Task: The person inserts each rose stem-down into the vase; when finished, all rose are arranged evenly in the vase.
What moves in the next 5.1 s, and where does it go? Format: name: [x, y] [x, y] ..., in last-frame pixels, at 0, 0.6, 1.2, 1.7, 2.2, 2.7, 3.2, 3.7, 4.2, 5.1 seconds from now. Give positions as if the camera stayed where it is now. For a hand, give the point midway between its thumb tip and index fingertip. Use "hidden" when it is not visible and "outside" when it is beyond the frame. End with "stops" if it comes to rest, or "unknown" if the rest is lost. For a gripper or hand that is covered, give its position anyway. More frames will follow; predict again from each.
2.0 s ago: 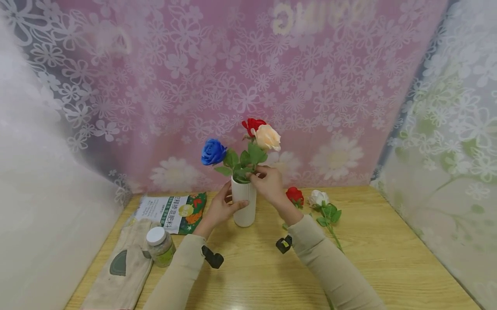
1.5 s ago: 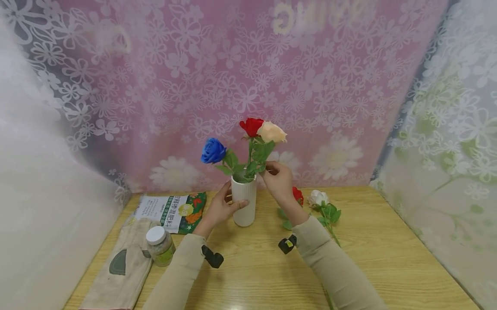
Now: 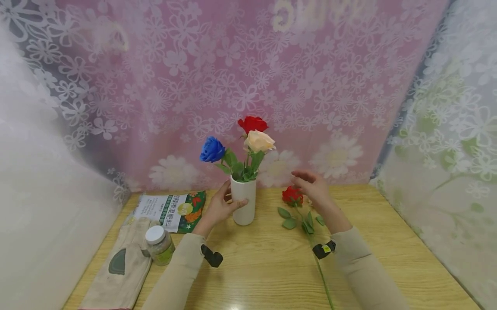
white rose: [327, 214] [327, 214] [327, 214] [328, 216] [328, 215] [326, 203] [330, 178] [343, 155] [352, 146] [343, 137]
right hand: [297, 176] [325, 193] [336, 217] [337, 228] [337, 229] [336, 215] [333, 194] [335, 173] [336, 157] [323, 147]

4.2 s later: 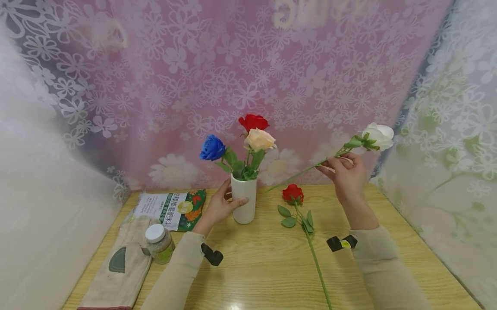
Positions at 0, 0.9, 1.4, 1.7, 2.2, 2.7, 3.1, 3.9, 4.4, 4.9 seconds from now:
white rose: [354, 146] [345, 135] [330, 131] [315, 128] [300, 130] [289, 130] [287, 131] [271, 138] stops
right hand: [337, 155] [324, 145] [309, 143] [296, 145] [281, 149] [271, 151] [268, 154] [261, 165] stops

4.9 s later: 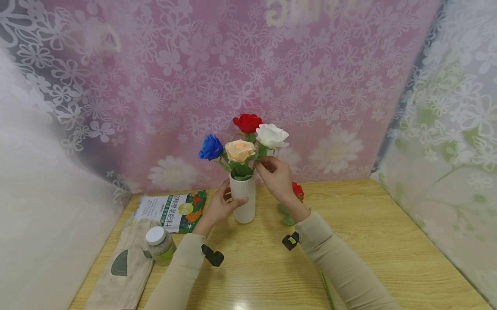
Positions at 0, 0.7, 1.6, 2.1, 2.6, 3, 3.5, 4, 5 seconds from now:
red rose: [297, 193] [297, 193] [297, 193] [297, 193] [297, 193] [297, 193] [302, 216] [303, 214] [309, 178]
right hand: [261, 163] [260, 163] [282, 172] [304, 184] [312, 200] [316, 210] [312, 219] [313, 222] [311, 191]

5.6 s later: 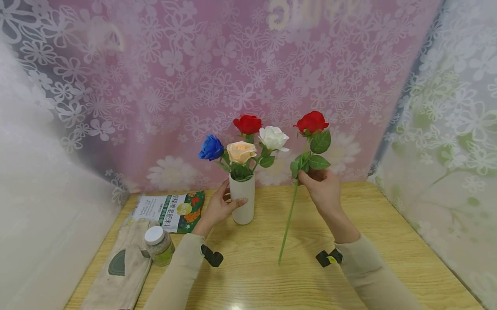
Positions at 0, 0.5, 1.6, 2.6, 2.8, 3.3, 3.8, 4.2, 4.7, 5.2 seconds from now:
red rose: [308, 156] [302, 152] [349, 125] [308, 126] [304, 126] [287, 119] [277, 127] [268, 130] [256, 139] [262, 139]
right hand: [304, 171] [301, 161] [331, 127] [287, 140] [282, 142] [274, 147] [265, 156] [260, 162] [254, 169] [257, 173]

